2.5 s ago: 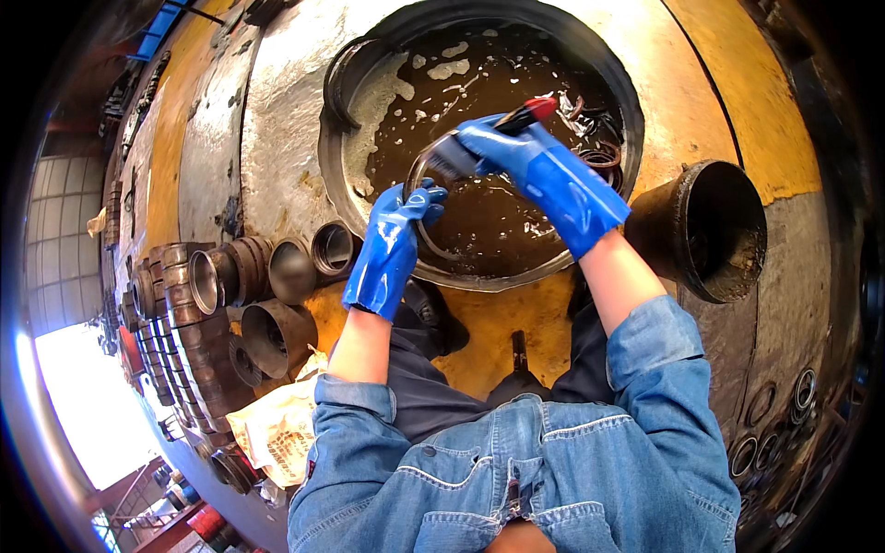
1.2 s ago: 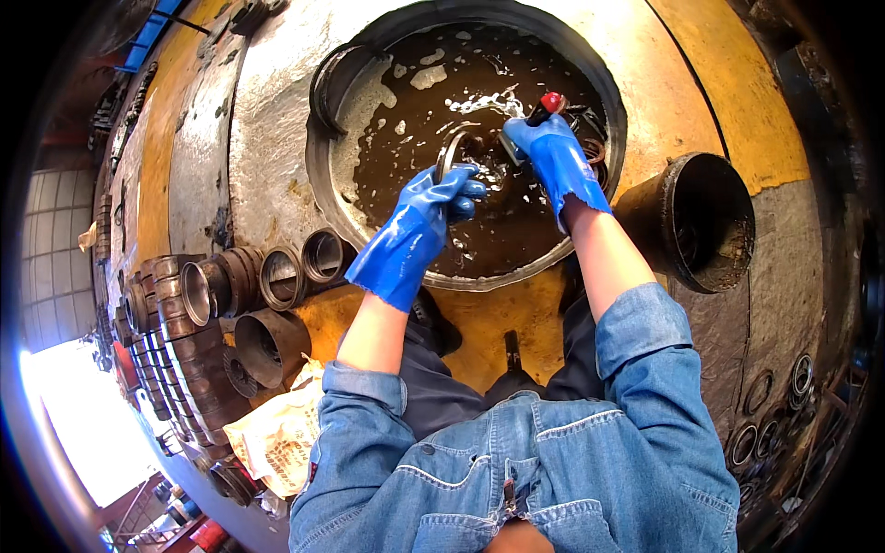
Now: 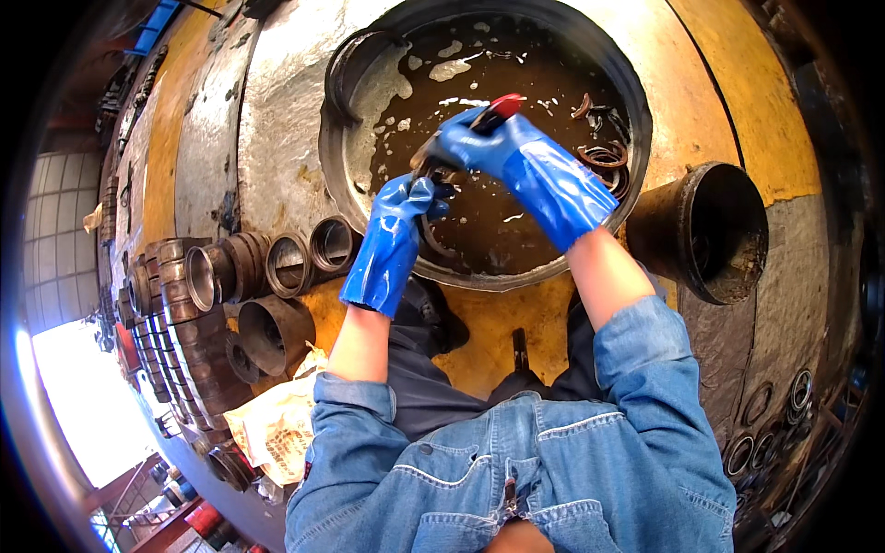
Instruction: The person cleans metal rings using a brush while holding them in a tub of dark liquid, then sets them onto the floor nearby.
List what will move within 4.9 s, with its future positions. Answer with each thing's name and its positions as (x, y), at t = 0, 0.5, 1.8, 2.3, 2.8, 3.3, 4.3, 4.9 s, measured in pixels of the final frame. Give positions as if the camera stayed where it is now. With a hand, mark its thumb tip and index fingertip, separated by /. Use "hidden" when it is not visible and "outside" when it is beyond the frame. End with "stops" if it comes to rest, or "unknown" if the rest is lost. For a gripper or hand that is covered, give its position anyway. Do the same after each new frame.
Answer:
brush with red-tipped black handle: (473, 131) (541, 125) (467, 134) (540, 129) (562, 119) (498, 121) (553, 121) (499, 121)
bunch of shiny metal rings: (445, 205) (475, 184) (439, 205) (466, 186) (466, 181) (445, 192) (477, 170) (439, 184)
left hand: (431, 184)/(437, 176) (476, 170)/(494, 174) (429, 186)/(434, 171) (461, 167)/(475, 169) (438, 160)/(459, 164) (425, 174)/(430, 168) (481, 165)/(496, 162) (432, 170)/(432, 164)
right hand: (446, 142)/(459, 153) (526, 119)/(533, 132) (443, 134)/(454, 146) (525, 127)/(532, 141) (551, 113)/(551, 129) (484, 116)/(486, 133) (549, 110)/(551, 130) (485, 117)/(472, 125)

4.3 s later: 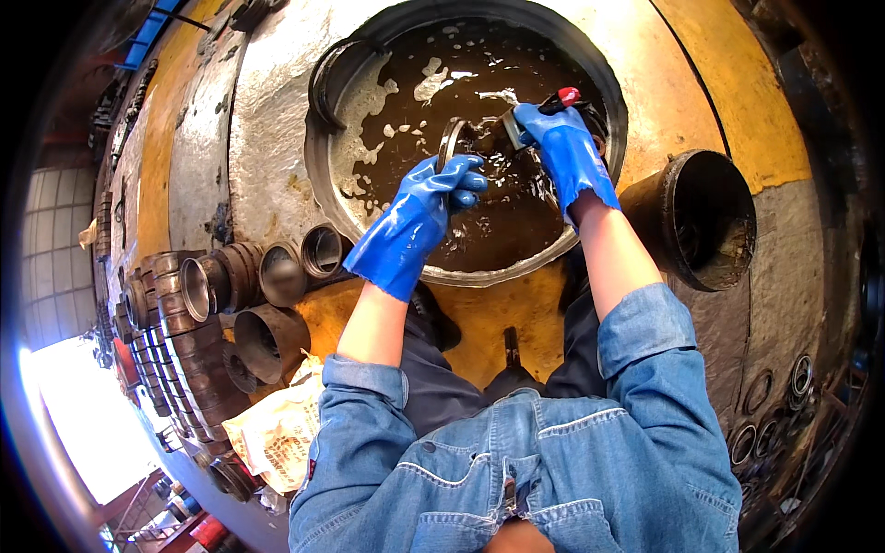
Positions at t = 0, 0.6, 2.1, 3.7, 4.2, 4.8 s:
brush with red-tipped black handle: (531, 118) (473, 119) (447, 183) (528, 130) (458, 187) (459, 156)
bunch of shiny metal rings: (456, 169) (421, 185) (421, 157) (474, 177) (451, 211) (449, 232)
left hand: (460, 163)/(475, 161) (414, 171)/(414, 165) (385, 152)/(415, 162) (439, 196)/(443, 196) (379, 181)/(383, 173) (411, 190)/(427, 186)
right hand: (525, 107)/(530, 127) (458, 116)/(448, 125) (427, 178)/(425, 196) (505, 126)/(520, 131) (454, 200)/(464, 197) (449, 158)/(460, 166)

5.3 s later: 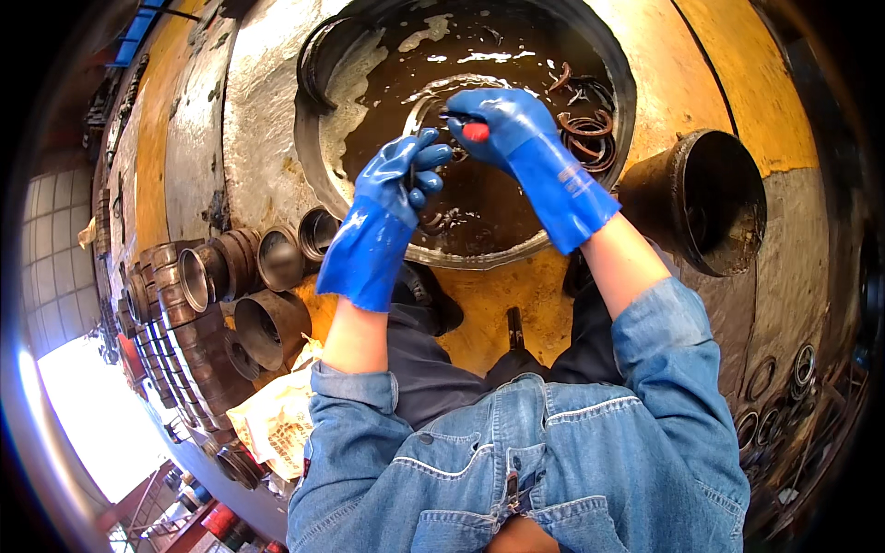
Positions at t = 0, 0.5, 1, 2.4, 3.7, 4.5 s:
brush with red-tipped black handle: (467, 130) (468, 153) (502, 121) (465, 128) (520, 200) (497, 188)
bunch of shiny metal rings: (434, 166) (423, 137) (437, 134) (429, 140) (406, 162) (433, 201)
left hand: (406, 139)/(426, 135) (382, 130)/(413, 131) (427, 118)/(441, 108) (397, 127)/(430, 132) (376, 157)/(412, 151) (412, 203)/(436, 203)
right hand: (459, 125)/(463, 119) (451, 166)/(464, 173) (491, 129)/(504, 127) (461, 131)/(456, 118) (505, 194)/(506, 185) (496, 197)/(503, 191)

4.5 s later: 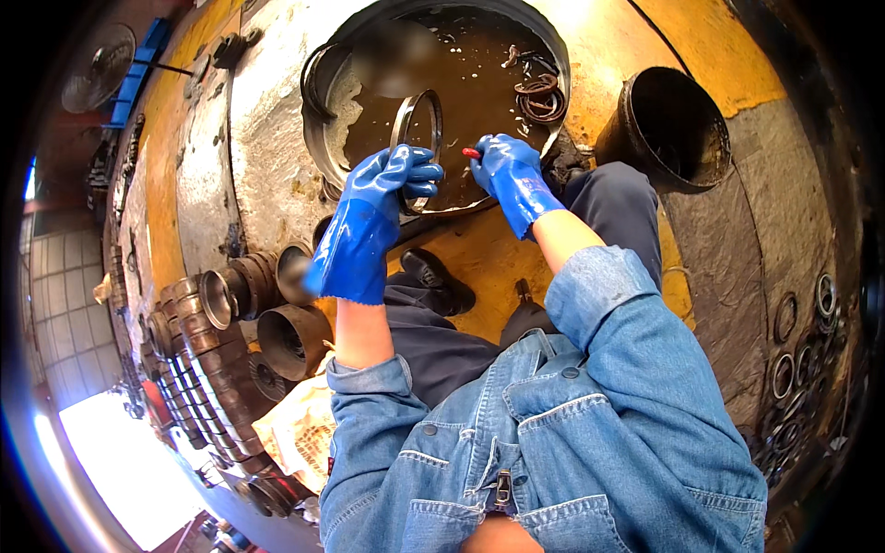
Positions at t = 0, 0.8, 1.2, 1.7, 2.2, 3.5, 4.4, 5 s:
brush with red-tipped black handle: (477, 155) (465, 157) (463, 156) (464, 157) (459, 158) (464, 156) (505, 143) (537, 156)
bunch of shiny metal rings: (418, 149) (407, 150) (408, 150) (412, 149) (411, 150) (408, 150) (263, 224) (312, 175)
left hand: (401, 149)/(422, 155) (384, 162)/(408, 165) (386, 161)/(410, 166) (396, 163)/(410, 167) (394, 165)/(400, 167) (403, 171)/(406, 167) (237, 207)/(253, 192) (311, 173)/(318, 173)
right hand: (477, 161)/(483, 158) (473, 164)/(477, 156) (470, 165)/(475, 156) (474, 163)/(477, 157) (469, 163)/(474, 155) (471, 164)/(476, 154) (490, 151)/(500, 148) (512, 163)/(515, 154)

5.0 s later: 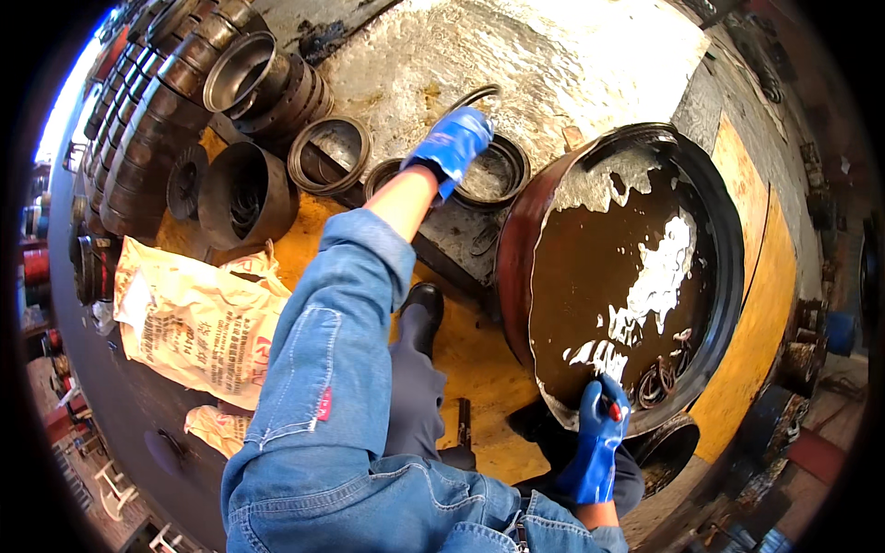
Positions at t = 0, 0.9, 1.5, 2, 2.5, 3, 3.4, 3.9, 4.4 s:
brush with red-tipped black handle: (610, 402) (611, 413) (585, 379) (600, 357) (592, 361) (583, 360) (579, 356) (580, 352) (628, 336)
bunch of shiny metal rings: (474, 124) (486, 167) (458, 236) stops
bunch of dark metal rings: hidden hidden hidden hidden (629, 134) (629, 145) (619, 158) (648, 186) (634, 306)
left hand: (480, 126)/(480, 132) (491, 210)/(493, 206) (475, 164)/(473, 157) (588, 186)/(569, 169) (588, 166)/(591, 132) (582, 152)/(589, 140) (604, 139)/(605, 131) (674, 182)/(661, 159) (661, 297)/(640, 288)
right hand: (594, 382)/(601, 375) (594, 391)/(600, 383) (581, 377)/(586, 371) (597, 366)/(595, 360) (594, 364)/(597, 360) (584, 367)/(587, 363) (581, 366)/(583, 360) (581, 363)/(581, 358) (621, 354)/(619, 342)

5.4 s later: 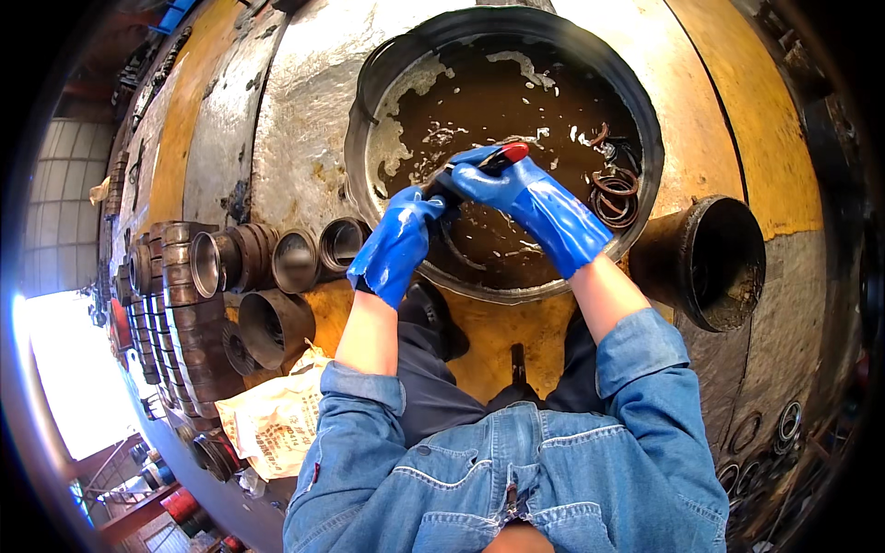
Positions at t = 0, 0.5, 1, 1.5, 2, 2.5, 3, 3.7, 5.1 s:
brush with red-tipped black handle: (477, 170) (532, 154) (467, 230) (515, 243) (472, 207) (519, 202) (498, 212) (487, 173) (513, 147)
bunch of dark metal rings: (459, 221) (462, 209) (454, 208) (464, 210) (463, 210) (471, 210) (481, 207) (469, 192) (469, 198)
left hand: (447, 197)/(457, 187) (442, 185)/(449, 184) (414, 166)/(440, 163) (419, 162)/(447, 173) (418, 154)/(454, 165) (438, 174)/(456, 174) (464, 175)/(476, 180) (444, 171)/(468, 182) (475, 210)/(480, 193)
right hand: (456, 169)/(465, 179) (517, 150)/(521, 157) (452, 234)/(447, 223) (516, 246)/(517, 245) (458, 211)/(453, 203) (501, 210)/(507, 221) (494, 230)/(503, 225) (484, 188)/(496, 184) (493, 144)/(499, 160)

